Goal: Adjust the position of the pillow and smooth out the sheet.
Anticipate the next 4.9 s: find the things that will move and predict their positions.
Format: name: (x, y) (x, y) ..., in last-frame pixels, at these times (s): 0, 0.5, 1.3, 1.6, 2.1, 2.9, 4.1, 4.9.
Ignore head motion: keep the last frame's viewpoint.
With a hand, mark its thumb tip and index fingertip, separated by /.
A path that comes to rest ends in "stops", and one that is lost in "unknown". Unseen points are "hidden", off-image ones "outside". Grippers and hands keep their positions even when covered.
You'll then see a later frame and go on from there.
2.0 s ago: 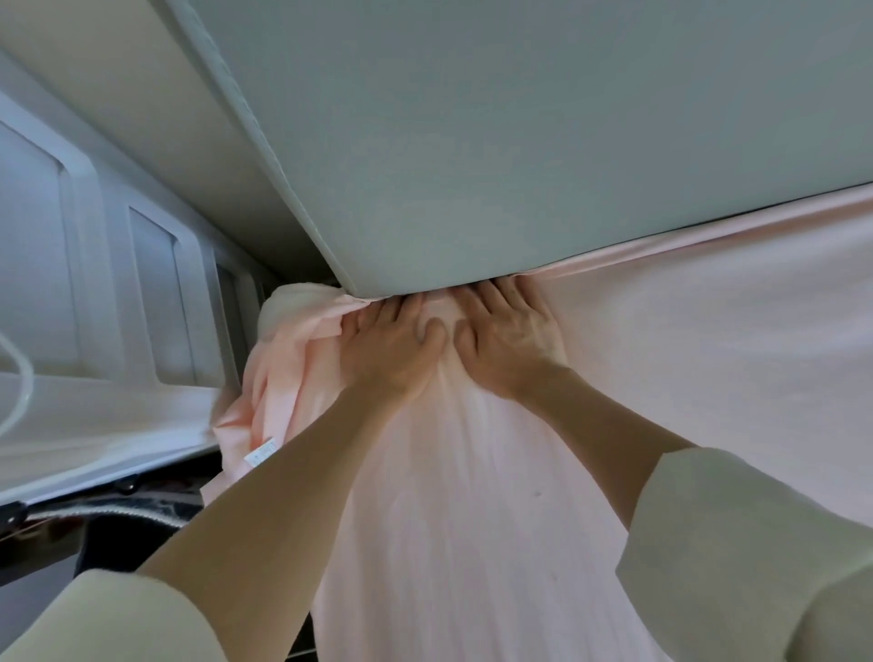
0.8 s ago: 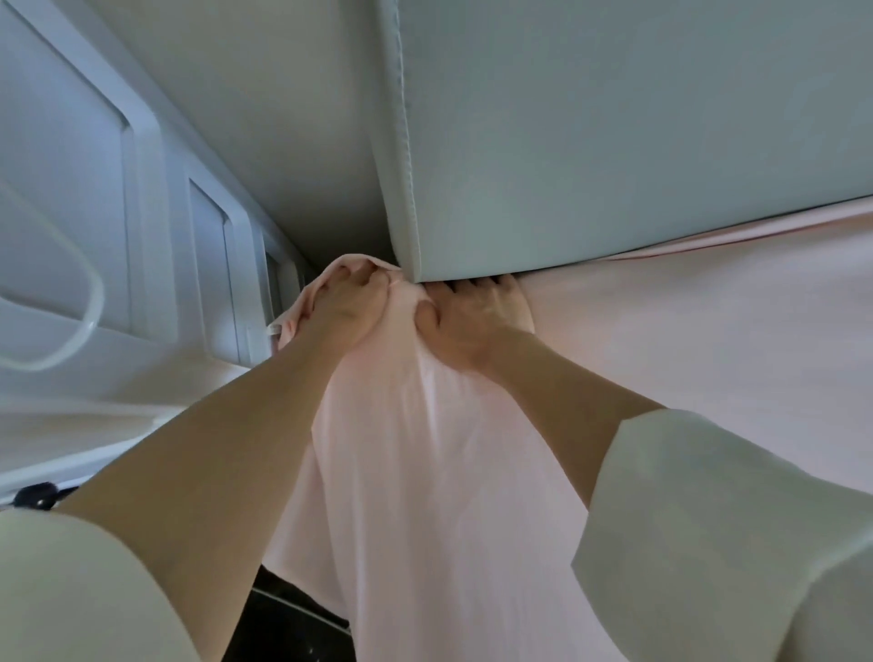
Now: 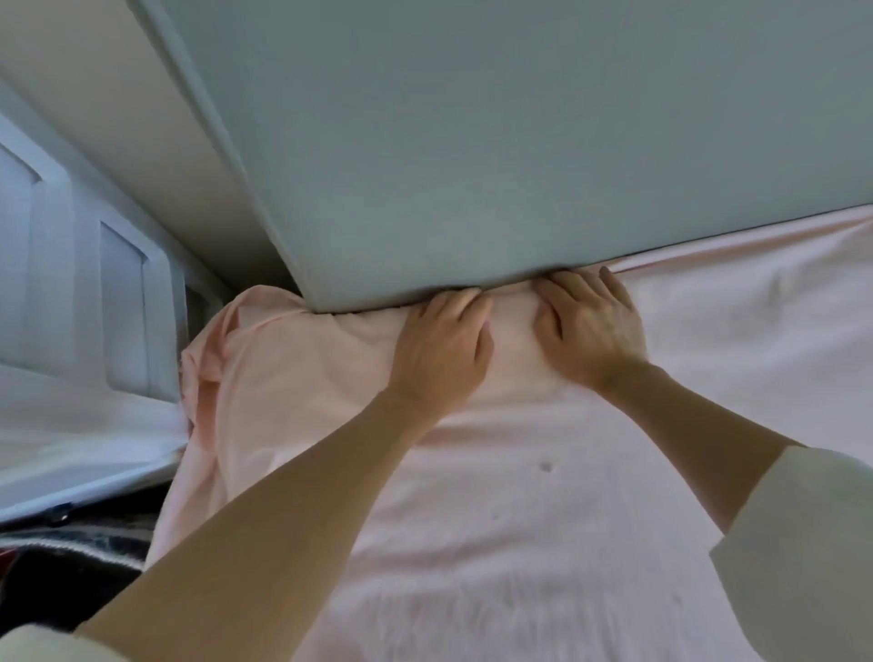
pink bed sheet: (532, 457) (559, 436) (634, 410) (691, 416) (711, 391) (753, 377) (689, 432) (596, 504)
left hand: (478, 327)/(480, 313) (524, 309)/(506, 314) (622, 295)/(601, 278) (649, 289)/(649, 262) (721, 280)/(706, 255) (719, 281)/(709, 253) (733, 292)/(721, 253) (384, 368)/(383, 323)
right hand: (547, 304)/(541, 298) (561, 294)/(547, 295) (653, 265)/(628, 255) (744, 279)/(720, 248) (752, 248)/(716, 237) (831, 224)/(798, 246) (759, 316)/(766, 277) (425, 392)/(440, 335)

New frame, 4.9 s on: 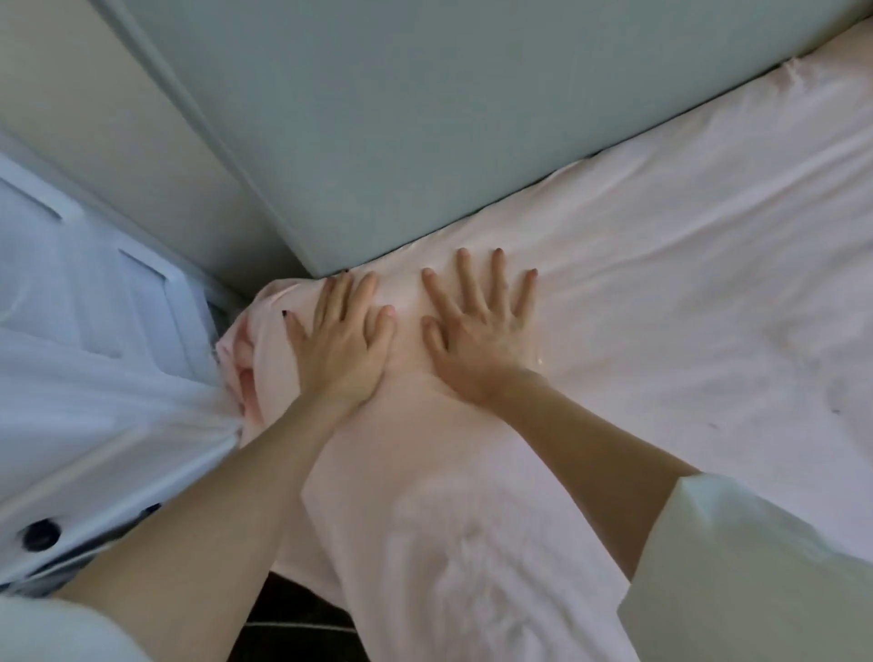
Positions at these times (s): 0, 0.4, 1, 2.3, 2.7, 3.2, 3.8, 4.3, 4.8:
pink bed sheet: (614, 375) (515, 378) (525, 358) (498, 386) (492, 436) (489, 446) (513, 428) (556, 492) (537, 490)
left hand: (385, 308)/(374, 272) (282, 321)/(275, 301) (283, 300)/(306, 316) (282, 392)/(316, 395) (337, 521)/(334, 527) (295, 495)/(308, 494) (369, 432)/(316, 410) outside/(495, 602) outside
right hand: (425, 316)/(426, 263) (333, 349)/(334, 297) (349, 351)/(349, 308) (347, 351)/(350, 308) (324, 587)/(315, 545) (361, 631)/(361, 580) (394, 603)/(391, 531) outside outside

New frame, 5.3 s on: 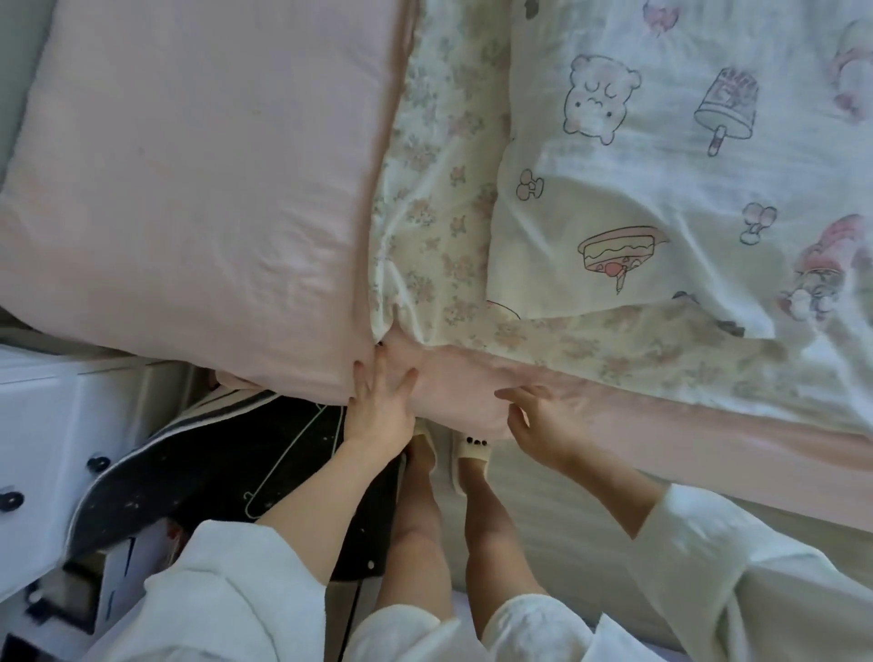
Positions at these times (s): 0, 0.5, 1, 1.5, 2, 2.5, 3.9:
white cartoon-print pillow: (689, 157) (689, 157) (614, 102) (581, 135) (569, 144) (406, 69) (247, 110)
left hand: (402, 399)/(414, 365) (451, 257)/(443, 263) (594, 91)/(562, 91) outside outside outside (148, 7)/outside
right hand: (512, 403)/(494, 387) (641, 257)/(617, 236) (842, 150)/(860, 116) (867, 52)/(857, 84) outside/(815, 33) outside (258, 50)/(298, 86)

